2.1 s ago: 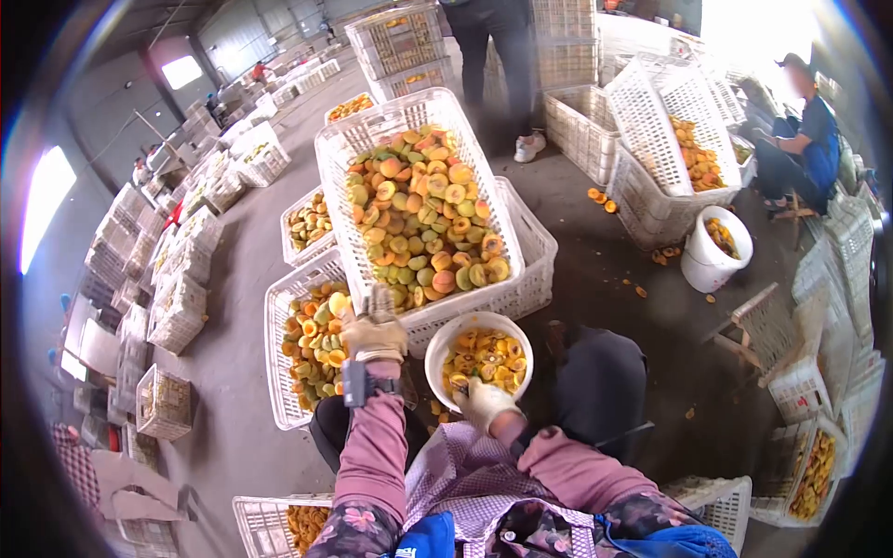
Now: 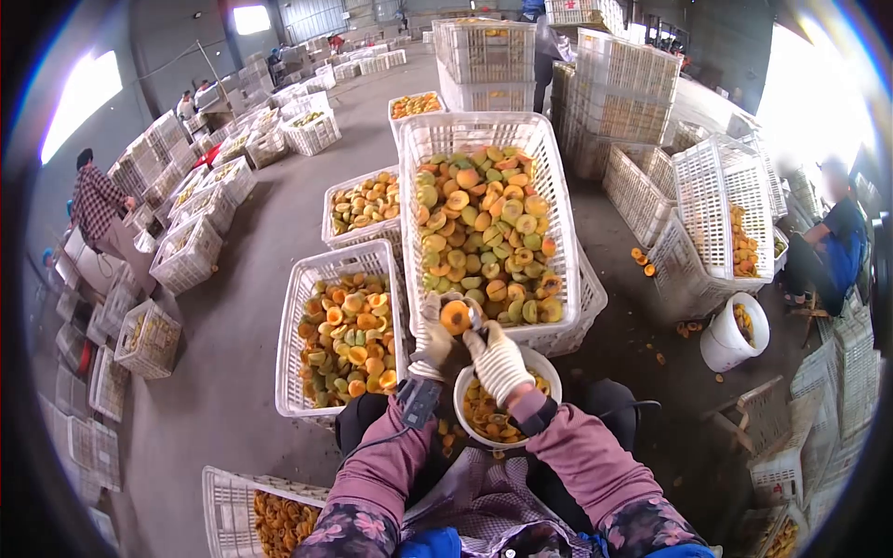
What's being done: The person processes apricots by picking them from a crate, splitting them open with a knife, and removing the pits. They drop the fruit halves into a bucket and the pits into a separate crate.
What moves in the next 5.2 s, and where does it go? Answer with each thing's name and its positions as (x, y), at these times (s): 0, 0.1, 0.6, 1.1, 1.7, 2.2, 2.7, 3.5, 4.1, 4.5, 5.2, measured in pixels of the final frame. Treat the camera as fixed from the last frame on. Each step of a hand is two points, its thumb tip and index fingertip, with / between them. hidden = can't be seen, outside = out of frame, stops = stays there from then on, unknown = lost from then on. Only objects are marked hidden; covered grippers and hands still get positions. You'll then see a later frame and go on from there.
small pitting knife: (474, 319) (473, 335) (476, 379) (482, 401) (508, 387) (480, 402) (493, 388) (481, 404) (474, 422) (502, 392) (490, 397)
orange apricot half: (455, 317) (465, 328) (470, 368) (361, 313) hidden hidden hidden hidden hidden hidden hidden
yellow apricot half: hidden hidden hidden hidden hidden (485, 394) (477, 378) (473, 395) (473, 394) hidden hidden
left hand: (447, 302)/(460, 301) (443, 308)/(464, 310) (455, 344)/(466, 351) (412, 302)/(426, 292) (496, 310)/(493, 301) (490, 387)/(502, 385) (480, 379)/(482, 367) (459, 381)/(475, 380) (447, 367)/(471, 372) (453, 299)/(436, 286) (476, 327)/(484, 314)
right hand: (476, 332)/(483, 329) (471, 352)/(481, 343) (473, 395)/(485, 383) (479, 406)/(471, 423) (506, 393)/(493, 392) (475, 416)/(473, 411) (487, 407)/(487, 408) (472, 419)/(486, 410) (472, 433)/(472, 446) (496, 399)/(487, 414) (486, 407)/(482, 413)

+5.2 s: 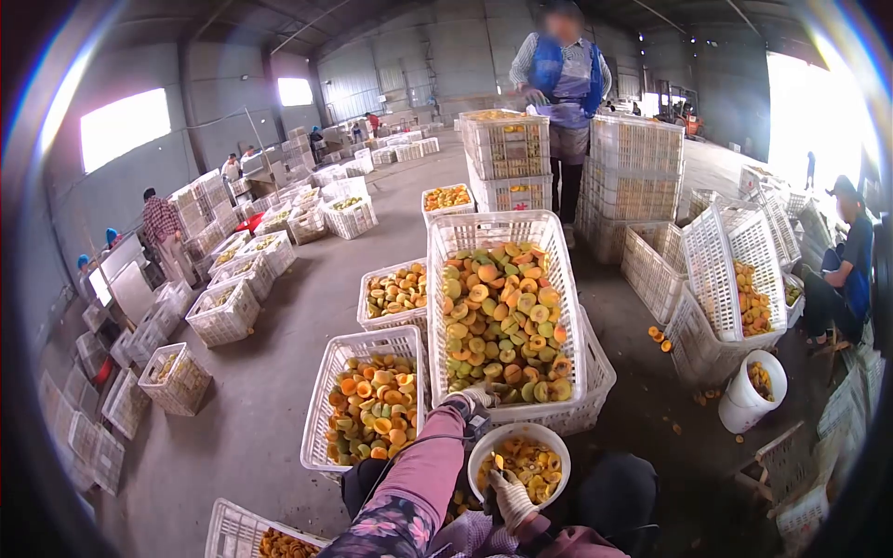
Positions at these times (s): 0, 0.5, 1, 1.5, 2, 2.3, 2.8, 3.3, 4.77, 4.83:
yellow-orange apricot half: hidden hidden (497, 439) (495, 442) (487, 446) (486, 444) (485, 453) (484, 457) hidden hidden
left hand: (492, 406)/(500, 394) (498, 386)/(500, 379) (493, 452)/(497, 431) (473, 437)/(497, 435) (468, 437)/(493, 435) (464, 432)/(484, 429) (482, 450)/(486, 437) (470, 438)/(487, 442) (477, 366)/(484, 360) (501, 378)/(499, 368)
right hand: (492, 471)/(489, 476) (502, 462)/(498, 462) (494, 462)/(496, 451) (488, 465)/(491, 452) (488, 467)/(489, 456) (485, 471)/(490, 463) (489, 471)/(499, 465) (485, 475)/(492, 467) (502, 465)/(491, 479) (503, 462)/(492, 477)

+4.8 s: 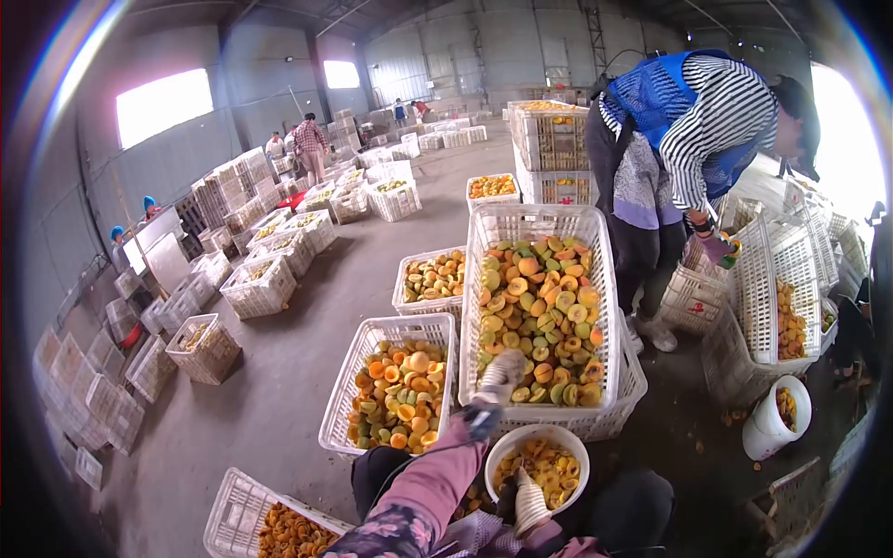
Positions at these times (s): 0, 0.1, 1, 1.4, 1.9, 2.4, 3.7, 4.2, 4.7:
green apricot half: hidden hidden hidden hidden hidden hidden hidden (532, 439) (508, 459)
left hand: (508, 362)/(516, 357) (532, 376)/(531, 366) (516, 392)/(517, 388) (495, 425)/(513, 434) (501, 439)/(512, 445) (505, 442)/(511, 454) (526, 401)/(518, 397) (529, 427)/(537, 424) (497, 441)/(514, 449)
right hand: (520, 467)/(507, 480) (521, 465)/(508, 478) (522, 469)/(521, 464) (507, 467)/(510, 461) (501, 471)/(493, 471) (499, 482)/(491, 483) (524, 468)/(526, 465) (519, 467)/(522, 459) (506, 473)/(517, 462)

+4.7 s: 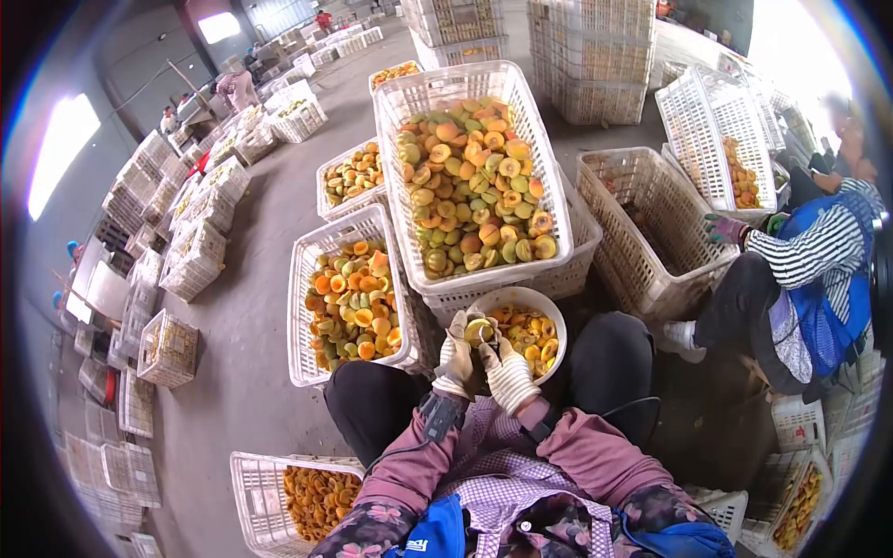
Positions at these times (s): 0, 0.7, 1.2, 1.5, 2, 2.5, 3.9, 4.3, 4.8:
small pitting knife: (487, 339) (483, 349) (478, 356) (483, 353) (492, 361) (496, 353) (492, 333) (485, 332) (484, 339)
green apricot half: (479, 332) (477, 337) (471, 346) (479, 345) (491, 352) hidden hidden hidden hidden
left hand: (461, 314)/(481, 318) (469, 332)/(480, 327) (460, 325)/(469, 330) (470, 324)/(477, 327) (492, 333)/(495, 339) (381, 263)/(402, 244) (456, 306)/(487, 307) (450, 308)/(480, 311) (459, 313)/(483, 314)
right hand: (482, 348)/(490, 333) (478, 353)/(475, 350) (469, 361)/(468, 361) (475, 362)/(471, 369) (479, 367)/(476, 364) (491, 355)/(485, 373) (481, 340)/(482, 332) (479, 343)/(483, 333) (490, 335)/(476, 342)

